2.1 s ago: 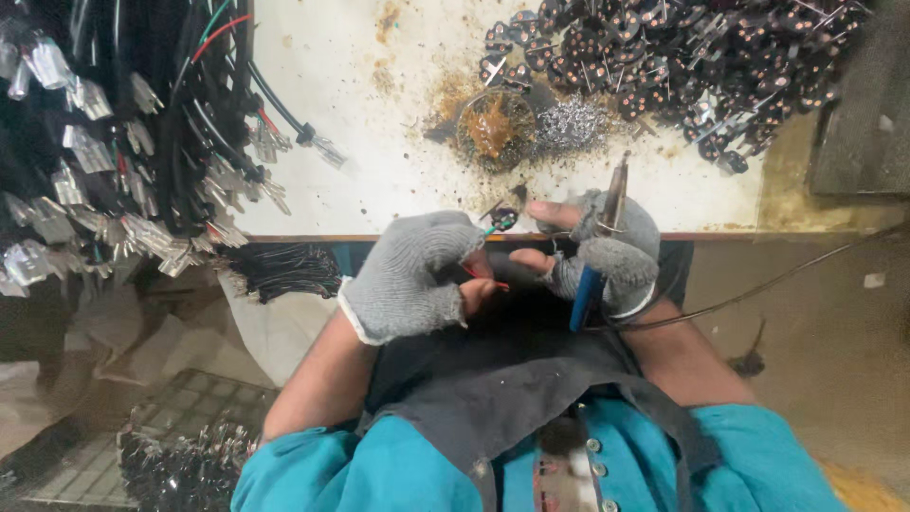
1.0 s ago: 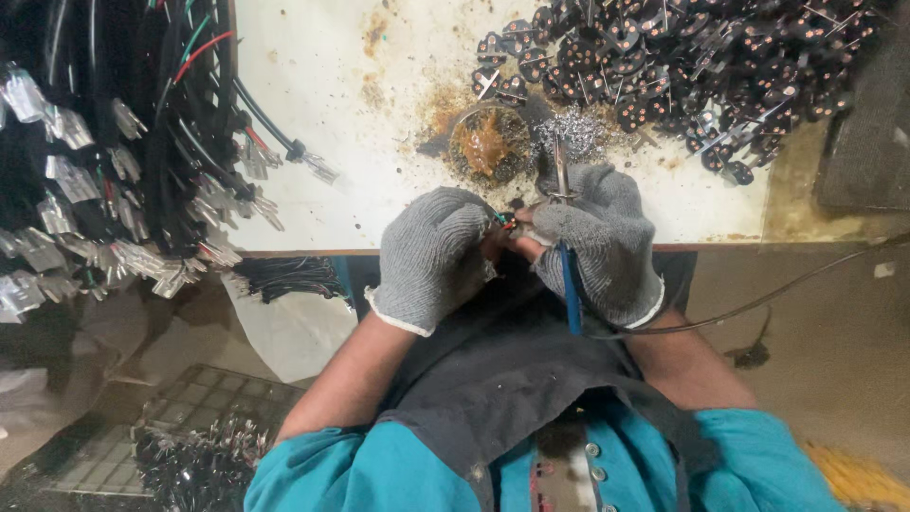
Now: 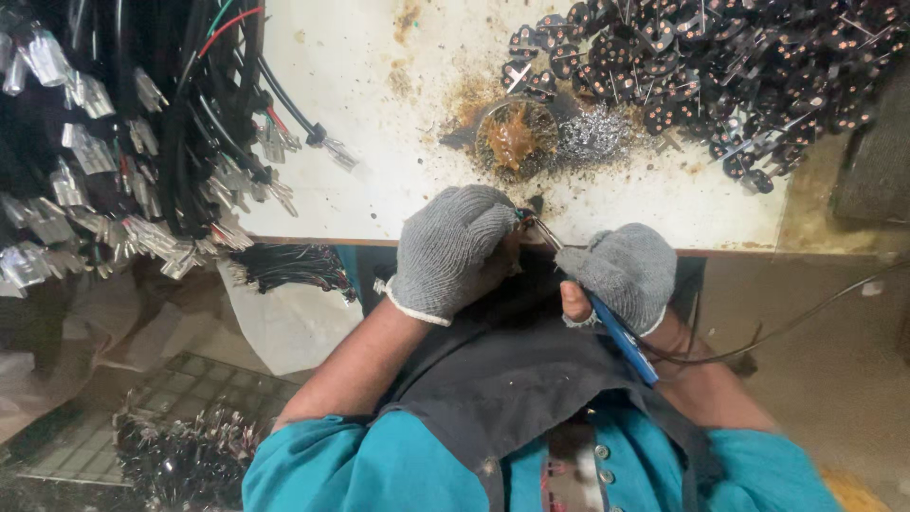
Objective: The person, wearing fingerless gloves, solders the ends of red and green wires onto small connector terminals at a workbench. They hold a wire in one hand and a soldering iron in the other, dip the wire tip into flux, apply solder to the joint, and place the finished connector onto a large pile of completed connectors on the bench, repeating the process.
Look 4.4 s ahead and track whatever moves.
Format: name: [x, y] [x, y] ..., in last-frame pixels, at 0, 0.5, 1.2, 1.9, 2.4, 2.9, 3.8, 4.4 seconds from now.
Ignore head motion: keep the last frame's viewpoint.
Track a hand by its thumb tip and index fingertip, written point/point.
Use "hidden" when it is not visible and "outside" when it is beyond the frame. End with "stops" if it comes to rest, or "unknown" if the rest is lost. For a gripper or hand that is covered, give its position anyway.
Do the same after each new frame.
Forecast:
blue-handled soldering iron: [590, 296] [572, 297] [580, 302] [573, 296] [718, 225] [751, 115] [643, 226] [605, 235]
small round black connector: hidden hidden hidden hidden hidden [704, 105] [583, 201] [556, 222]
right hand: [564, 278]/[566, 261] [555, 264]/[555, 281] [552, 289]/[547, 277] [545, 274]/[564, 309] [678, 230]/[716, 185] [694, 102]/[723, 70] [622, 198]/[614, 187] [563, 225]/[570, 211]

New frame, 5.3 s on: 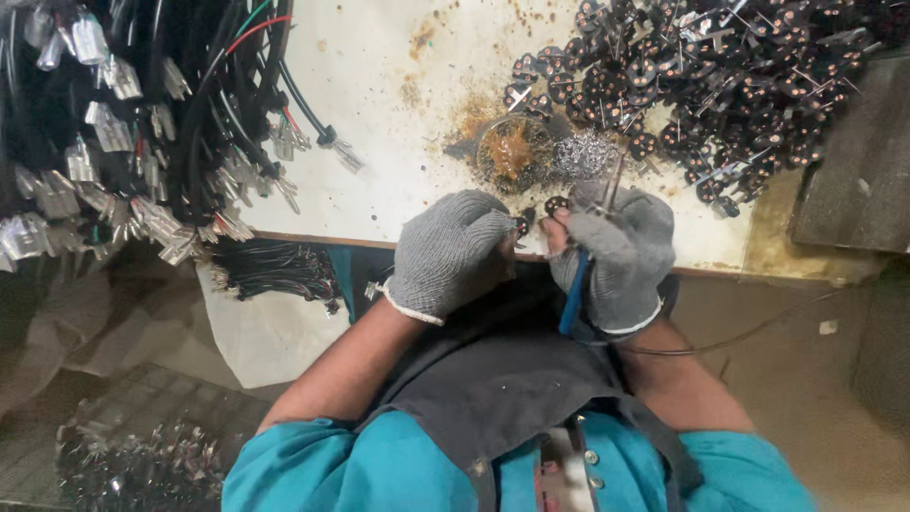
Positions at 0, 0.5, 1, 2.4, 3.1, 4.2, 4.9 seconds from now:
blue-handled soldering iron: [591, 245] [590, 261] [587, 237] [643, 274] [612, 288] [649, 256] [633, 256]
black cable with red and green wires: [508, 235] [485, 250] hidden hidden hidden hidden hidden
small round black connector: [519, 225] [531, 241] hidden hidden hidden hidden hidden
black cable with red and green wires: hidden hidden hidden [382, 258] [392, 264] [416, 298] [437, 241]
left hand: [507, 238]/[500, 233] [483, 276]/[481, 245] unknown
right hand: [545, 221]/[558, 216] [526, 262]/[541, 231] [551, 218]/[554, 205] [553, 273]/[556, 262] [545, 285]/[560, 264] [572, 285]/[625, 233] [550, 255]/[560, 251]

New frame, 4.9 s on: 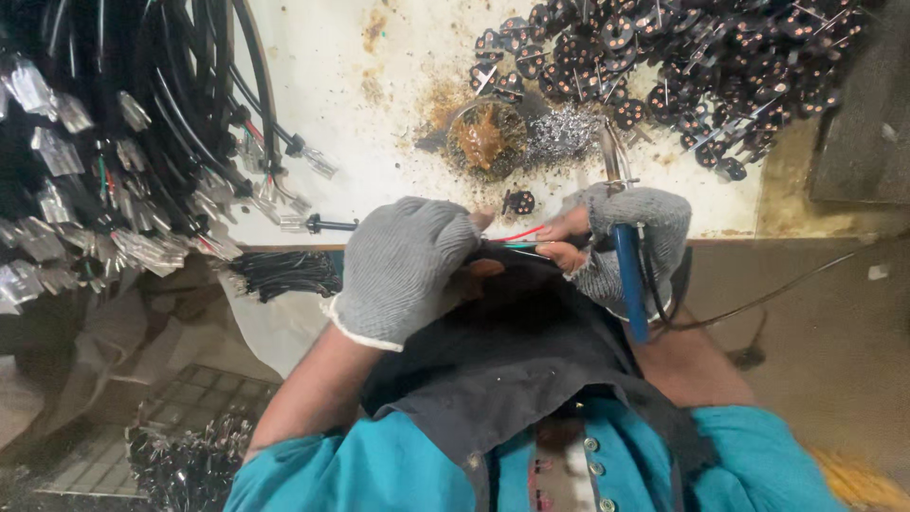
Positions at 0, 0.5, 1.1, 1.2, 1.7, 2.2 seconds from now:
blue-handled soldering iron: [626, 230] [629, 229] [624, 234] [624, 235] [620, 244] [581, 234]
black cable with red and green wires: [419, 235] [471, 270] [481, 256] [481, 257] [455, 261] [410, 177]
left hand: [485, 279]/[480, 225] [519, 277]/[497, 260] [514, 257]/[513, 249] [514, 258]/[513, 251] [494, 243]/[479, 243] [452, 166]/[425, 165]

